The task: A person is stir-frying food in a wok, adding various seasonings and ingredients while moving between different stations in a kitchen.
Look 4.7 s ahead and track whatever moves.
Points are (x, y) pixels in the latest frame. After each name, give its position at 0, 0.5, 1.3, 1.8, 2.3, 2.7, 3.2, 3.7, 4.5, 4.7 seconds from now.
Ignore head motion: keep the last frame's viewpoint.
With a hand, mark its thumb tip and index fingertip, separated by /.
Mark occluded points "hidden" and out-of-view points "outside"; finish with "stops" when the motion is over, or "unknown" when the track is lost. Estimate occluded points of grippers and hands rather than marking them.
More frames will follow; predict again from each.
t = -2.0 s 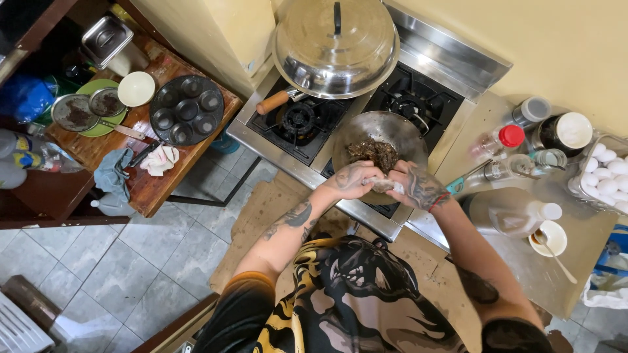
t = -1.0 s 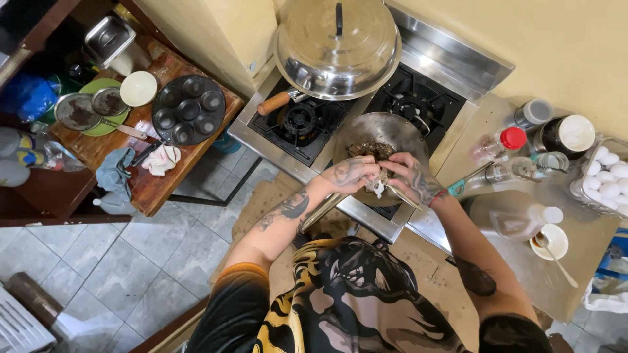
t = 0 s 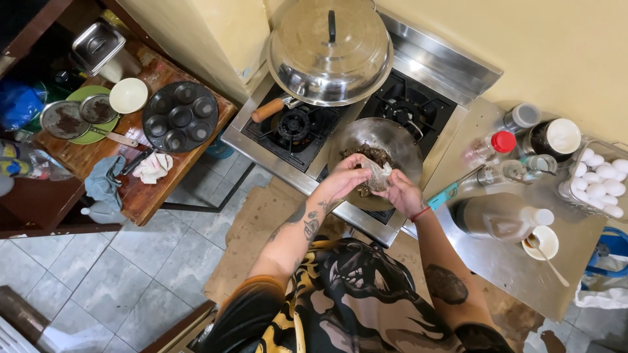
small clear plastic bag: (377, 175) (378, 172) (378, 162) (377, 163) (382, 152) (376, 154) (377, 152) (381, 161) (403, 146) (402, 148)
left hand: (373, 171)/(367, 162) (372, 166)/(368, 164) (374, 172)/(362, 163) (373, 160)/(361, 162) (372, 154)/(369, 152) (365, 150)/(363, 152) (360, 150)/(360, 149) (370, 158)/(368, 155) (333, 178)/(329, 173) (322, 211)/(317, 207)
right hand: (391, 172)/(387, 176) (380, 172)/(390, 176) (378, 160)/(378, 165) (379, 164)/(382, 170) (394, 157)/(390, 159) (386, 159)/(384, 163) (394, 156)/(391, 162) (393, 165)/(396, 162) (405, 145)/(406, 147) (403, 152)/(405, 154)

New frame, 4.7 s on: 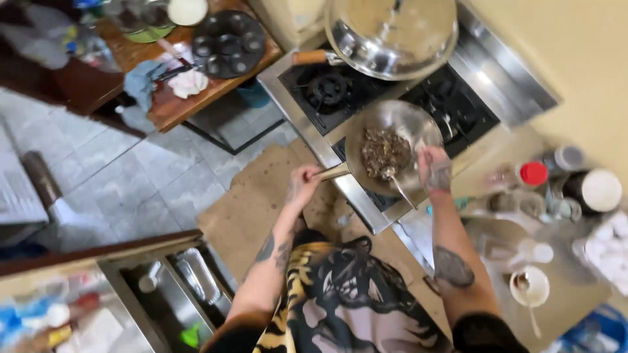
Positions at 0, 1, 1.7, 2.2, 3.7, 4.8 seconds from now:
small clear plastic bag: (422, 145) (522, 298) outside hidden hidden hidden
left hand: (322, 176)/(319, 171) (416, 294)/(419, 287) outside outside outside outside
right hand: (421, 149)/(423, 152) (537, 307)/(535, 288) outside outside outside outside

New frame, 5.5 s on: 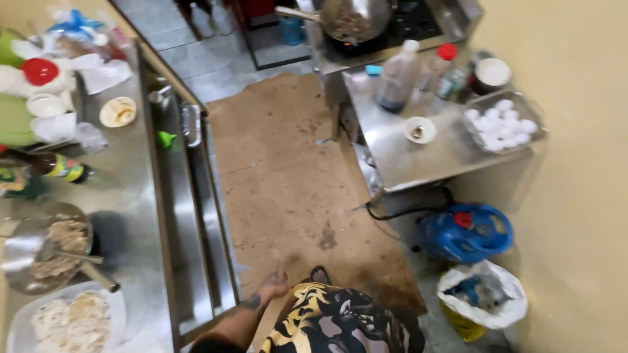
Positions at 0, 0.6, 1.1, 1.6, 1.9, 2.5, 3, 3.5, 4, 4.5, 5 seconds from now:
steel wok with long metal handle: (355, 14) (355, 14) (355, 14) (355, 14) (349, 10) outside outside (343, 4) (346, 4) (356, 16) (353, 18)
long metal cooking spoon: hidden (341, 21) (347, 29) (322, 1) (351, 27) (347, 11) (345, 15) (346, 27) (353, 22) (342, 2) outside

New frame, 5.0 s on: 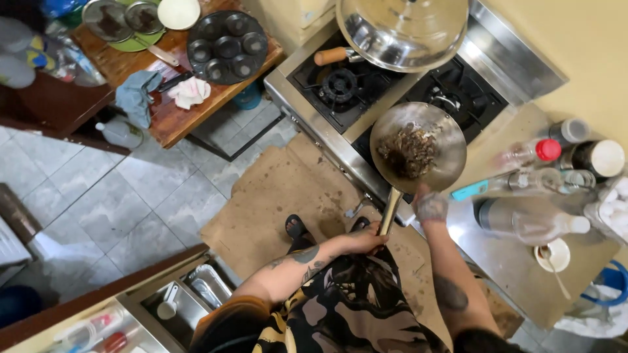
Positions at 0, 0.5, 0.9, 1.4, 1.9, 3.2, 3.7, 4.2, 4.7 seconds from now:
long metal cooking spoon: (416, 176) (431, 168) (423, 157) (426, 147) (428, 166) (454, 166) (450, 160) (452, 172) (455, 183)
left hand: (390, 237)/(382, 226) (381, 235)/(376, 225) (330, 246)/(331, 243) (315, 327)/(316, 333) (305, 290)/(305, 288) (372, 191)/(371, 189) (375, 191)/(370, 190) (374, 189)/(372, 187) (371, 194)/(370, 191)
right hand: (415, 192)/(420, 198) (432, 178)/(437, 186) (432, 159)/(428, 163) (435, 146)/(433, 151) (433, 169)/(437, 176) (475, 184)/(475, 187) (469, 186)/(471, 177) unknown

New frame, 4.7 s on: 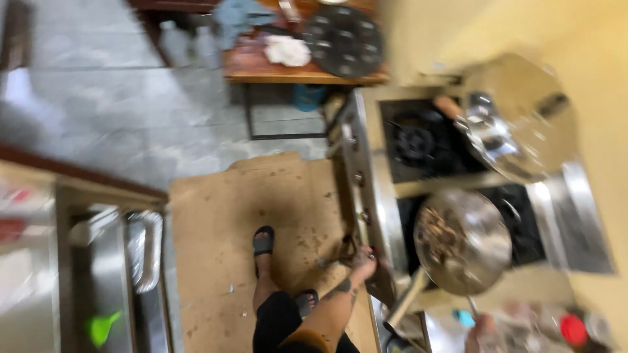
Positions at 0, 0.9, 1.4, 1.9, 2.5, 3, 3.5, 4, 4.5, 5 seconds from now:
steel wok with long metal handle: (462, 241) (468, 233) (460, 237) (463, 234) (476, 231) (481, 228) (481, 230) (485, 230) (468, 233) (482, 232)
long metal cooking spoon: (467, 296) (438, 253) (440, 257) (446, 241) (428, 255) (442, 255) (432, 252) (443, 247) (456, 259) (453, 262)
left hand: (371, 253)/(371, 249) (393, 283)/(393, 291) (383, 279)/(372, 258) (377, 262)/(373, 250) (395, 244)/(386, 227) (406, 234)/(394, 217) (403, 241)/(395, 223) (407, 241)/(397, 227) (382, 245)/(376, 231) (399, 247)/(387, 229)
right hand: (460, 337)/(461, 326) (434, 264)/(444, 261) (437, 259)/(437, 260) (446, 250)/(443, 251) (432, 265)/(430, 273) (440, 259)/(432, 257) (430, 256)/(429, 259) (445, 252)/(447, 256) (457, 269)/(453, 279) (465, 268)/(453, 270)

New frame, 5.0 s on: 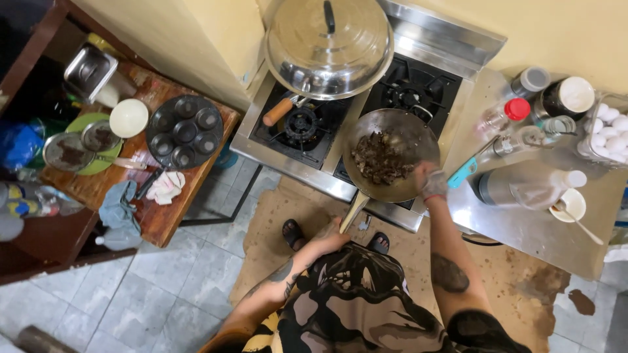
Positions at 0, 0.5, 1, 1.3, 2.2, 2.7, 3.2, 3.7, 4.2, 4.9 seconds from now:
long metal cooking spoon: (410, 168) (394, 176) (409, 173) (420, 171) (410, 175) (412, 167) (392, 178) (423, 172) (404, 156) (403, 184)
right hand: (419, 165)/(417, 170) (400, 191)/(400, 180) (409, 183)/(415, 186) (424, 182)/(425, 190) (409, 181)/(413, 188) (415, 169)/(417, 175) (401, 194)/(400, 186) (422, 194)/(440, 192) (405, 161)/(409, 162) (408, 191)/(411, 202)

